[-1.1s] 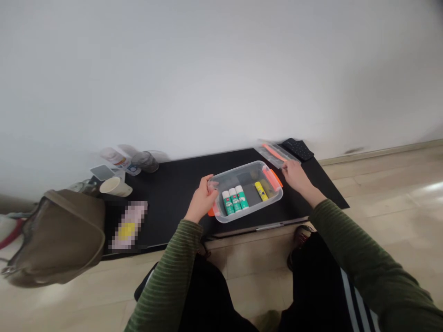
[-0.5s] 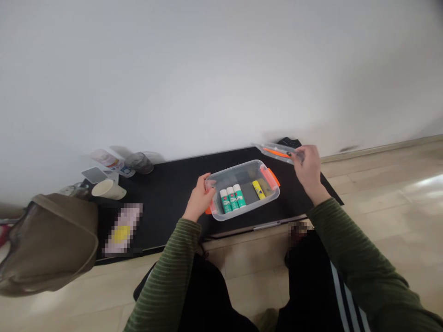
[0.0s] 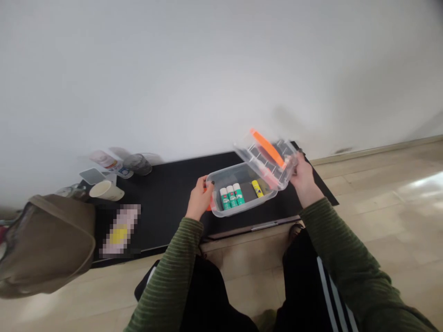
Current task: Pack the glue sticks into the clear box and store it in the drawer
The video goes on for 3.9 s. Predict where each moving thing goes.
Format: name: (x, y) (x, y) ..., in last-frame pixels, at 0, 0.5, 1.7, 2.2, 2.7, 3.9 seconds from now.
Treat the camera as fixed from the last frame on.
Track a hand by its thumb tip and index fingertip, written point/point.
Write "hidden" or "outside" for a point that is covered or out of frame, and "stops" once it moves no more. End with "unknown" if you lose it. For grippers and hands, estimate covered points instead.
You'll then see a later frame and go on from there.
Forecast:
clear lid with orange handle: (267, 160) (246, 185) (245, 183) (243, 183) stops
left hand: (213, 183)/(211, 177) (213, 179)/(216, 182) (211, 178)/(208, 177) (220, 188)/(223, 186) (221, 187)/(221, 185) unknown
right hand: (300, 147)/(293, 154) (265, 156)/(267, 163) (267, 156)/(266, 158) (262, 175)/(262, 180) (264, 175)/(264, 170) (267, 174)/(265, 170)

